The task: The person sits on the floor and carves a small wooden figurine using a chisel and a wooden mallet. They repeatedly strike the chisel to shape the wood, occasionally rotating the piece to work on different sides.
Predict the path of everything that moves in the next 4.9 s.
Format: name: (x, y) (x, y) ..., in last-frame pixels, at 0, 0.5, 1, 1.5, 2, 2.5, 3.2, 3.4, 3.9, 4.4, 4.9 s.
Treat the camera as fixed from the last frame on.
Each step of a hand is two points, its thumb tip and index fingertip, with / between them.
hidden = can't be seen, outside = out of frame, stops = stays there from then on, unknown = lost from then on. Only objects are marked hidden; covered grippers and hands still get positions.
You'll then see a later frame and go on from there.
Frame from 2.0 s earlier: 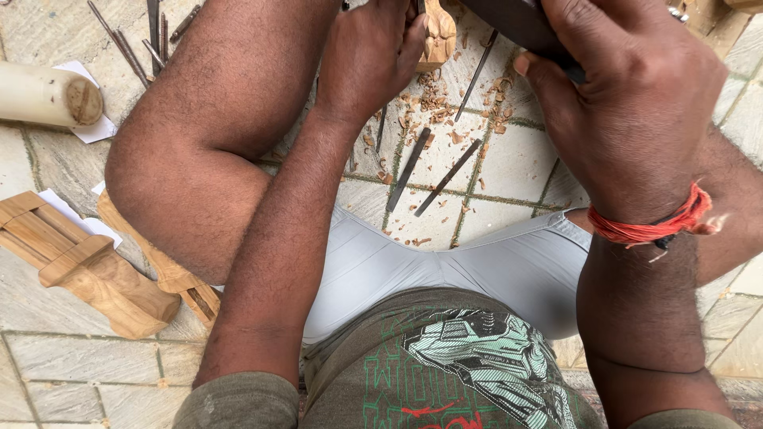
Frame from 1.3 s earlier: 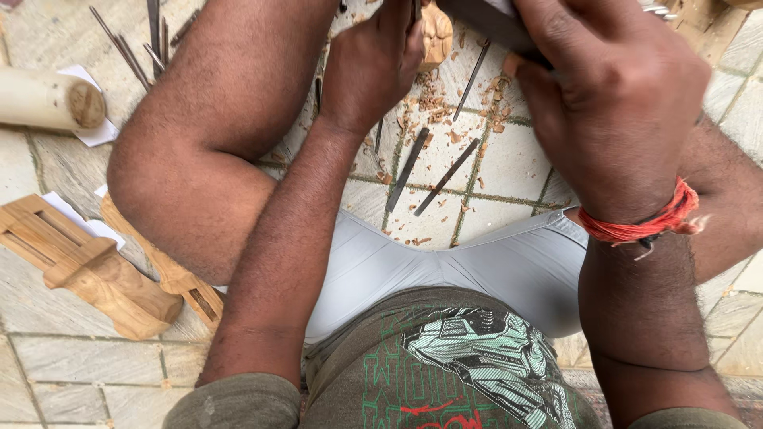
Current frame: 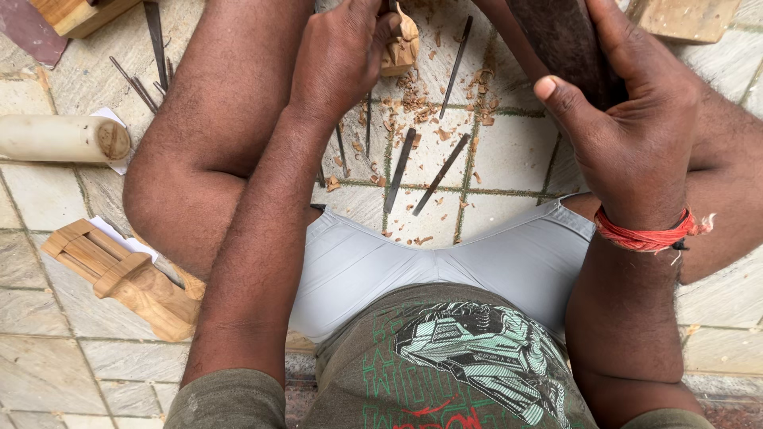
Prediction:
dark wooden mallet: (565, 42) (548, 37) (525, 34) (549, 42) (568, 51) (559, 48) (509, 11) (505, 16) (567, 26) (547, 19) (548, 21)
left hand: (395, 19)/outside (404, 19)/(395, 2) (393, 18)/outside (410, 9)/outside (387, 4)/(376, 5) (396, 21)/(383, 19) (406, 20)/(395, 7) (406, 25)/(393, 8) (407, 18)/(392, 20) (410, 15)/(394, 12) (413, 18)/(403, 11)
right hand: (549, 95)/(592, 10) (530, 85)/(576, 3) (517, 91)/(563, 15) (523, 92)/(590, 19) (536, 90)/(597, 16) (535, 99)/(582, 17) (536, 57)/(551, 20) (540, 60)/(555, 24) (556, 68)/(581, 43) (551, 55)/(566, 27) (558, 47)/(564, 12)

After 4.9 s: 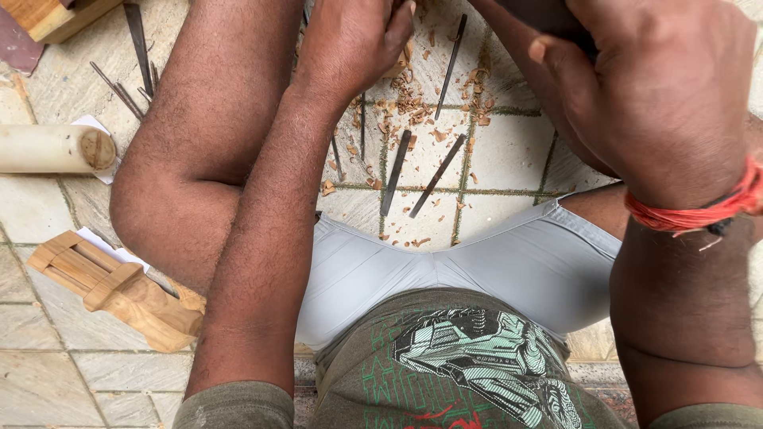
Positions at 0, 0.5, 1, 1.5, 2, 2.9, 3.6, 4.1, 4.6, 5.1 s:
dark wooden mallet: (546, 17) (601, 31) (546, 32) (459, 18) (433, 14) (515, 18) (701, 40) (686, 42) (682, 44) (689, 45)
thin metal chisel: hidden (384, 18) (387, 11) (391, 10) (386, 21) (405, 9) (410, 166) (379, 130) (364, 113) (372, 140)
left hand: (408, 8)/(397, 1) (386, 15)/(371, 19) (393, 22)/(378, 4) (397, 23)/(380, 4) (398, 26)/(381, 27) (409, 17)/outside (409, 189)/(406, 188) (396, 152)/(389, 147) (377, 132)/(372, 119) (380, 151)/(373, 142)
right hand: (557, 44)/(563, 7) (555, 73)/(556, 35) (539, 80)/(555, 24) (521, 71)/(521, 13) (520, 73)/(496, 8) (542, 68)/(559, 4) (688, 80)/(689, 56) (656, 85)/(674, 33) (648, 82)/(670, 32) (652, 83)/(673, 39)

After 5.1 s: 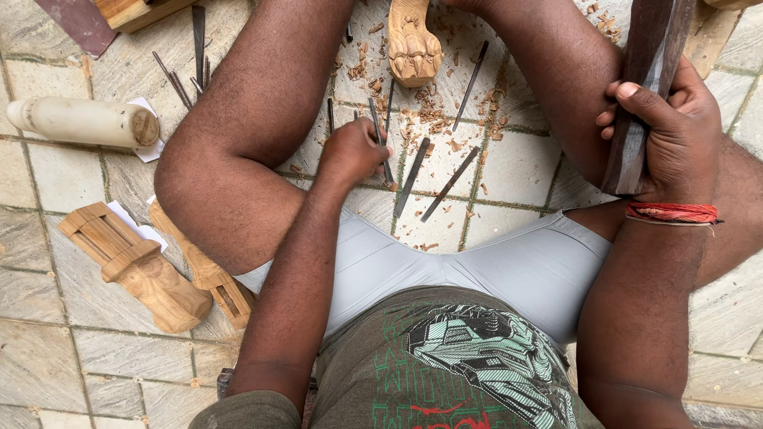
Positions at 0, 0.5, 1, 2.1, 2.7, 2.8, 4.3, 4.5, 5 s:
dark wooden mallet: (651, 62) (644, 63) (638, 66) (562, 58) (554, 58) (541, 55) (543, 68) (531, 64) (532, 55)
thin metal chisel: (380, 139) (385, 114) (377, 75) hidden hidden hidden hidden hidden hidden
left hand: (387, 149)/(381, 142) (398, 125)/(394, 117) (399, 74)/(387, 80) (414, 34)/(411, 22) (405, 43)/(409, 36) (402, 43)/(407, 36) (399, 37)/(386, 26) (401, 38)/(387, 31) (401, 41)/(391, 37)
right hand: (624, 90)/(638, 59) (616, 84)/(633, 49) (616, 76)/(633, 41) (555, 94)/(580, 43) (546, 90)/(565, 34) (544, 93)/(564, 37) (522, 115)/(566, 42) (522, 120)/(560, 41) (524, 103)/(546, 35)

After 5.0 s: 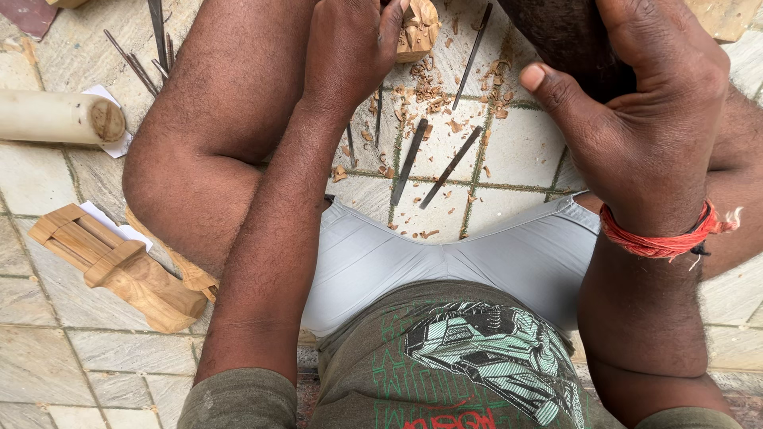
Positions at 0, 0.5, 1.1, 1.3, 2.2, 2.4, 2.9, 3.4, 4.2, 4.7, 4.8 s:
dark wooden mallet: (566, 38) (548, 25) (564, 28) (572, 29) (550, 25) (549, 27) (573, 33) (563, 31) (554, 28) (534, 22) (537, 25)
left hand: (398, 6)/outside (402, 10)/outside (403, 10)/outside (399, 7)/(392, 2) (405, 18)/outside (410, 15)/outside (405, 6)/outside (405, 12)/outside (402, 8)/outside (417, 11)/outside (418, 14)/(409, 3)
right hand: (550, 95)/(588, 14) (562, 64)/(569, 18) (563, 64)/(569, 26) (568, 67)/(574, 29) (568, 72)/(569, 16) (562, 82)/(570, 18) (575, 92)/(602, 29) (567, 88)/(582, 20) (557, 79)/(566, 9) (551, 79)/(561, 8) (552, 83)/(564, 6)

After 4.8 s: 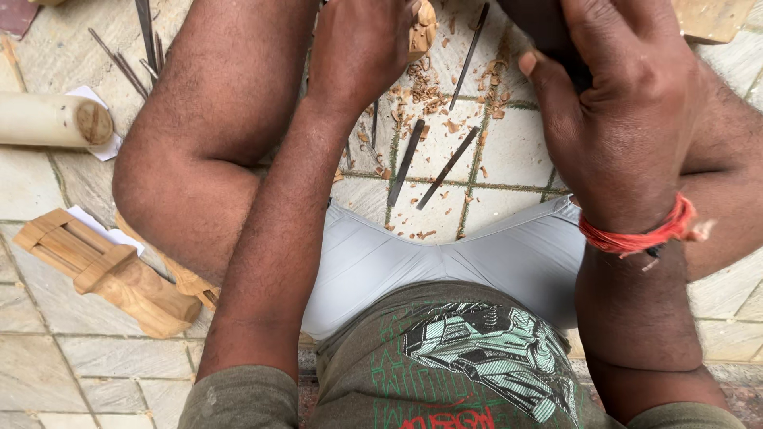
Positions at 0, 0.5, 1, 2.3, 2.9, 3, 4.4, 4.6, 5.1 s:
dark wooden mallet: (536, 26) (561, 29) (498, 21) (691, 45) (677, 61) (653, 61) (473, 41) (452, 38) (491, 52)
thin metal chisel: hidden hidden hidden (338, 64) (375, 6) hidden hidden (379, 4) hidden
left hand: (412, 14)/(402, 2) (397, 2)/outside (403, 8)/outside (360, 76)/(352, 65) (384, 8)/outside (384, 14)/(373, 1) (389, 11)/outside (388, 14)/outside (374, 11)/outside
right hand: (549, 83)/(564, 8) (558, 92)/(586, 12) (530, 80)/(529, 6) (655, 87)/(683, 32) (624, 123)/(674, 60) (597, 129)/(654, 54) (500, 90)/(476, 29) (499, 85)/(469, 20) (520, 102)/(505, 34)

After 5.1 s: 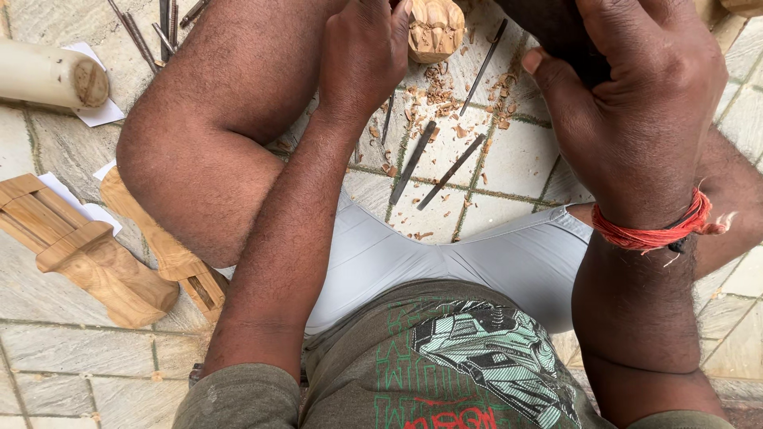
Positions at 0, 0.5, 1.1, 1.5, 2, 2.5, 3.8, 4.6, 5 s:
dark wooden mallet: (554, 30) (495, 17) (522, 21) (557, 31) (515, 24) (546, 35) (521, 39) (574, 55) (532, 45)
left hand: (408, 6)/outside (410, 8)/outside (409, 4)/outside (409, 8)/outside (411, 10)/outside (420, 10)/(406, 6) (409, 12)/(410, 3) (407, 14)/(410, 4) (406, 19)/(416, 9)
right hand: (565, 81)/(581, 9) (554, 69)/outside (546, 76)/(557, 8) (559, 91)/(581, 22) (544, 76)/(537, 1) (546, 84)/(570, 8) (527, 82)/(545, 9) (549, 107)/(611, 30) (539, 102)/(577, 27)

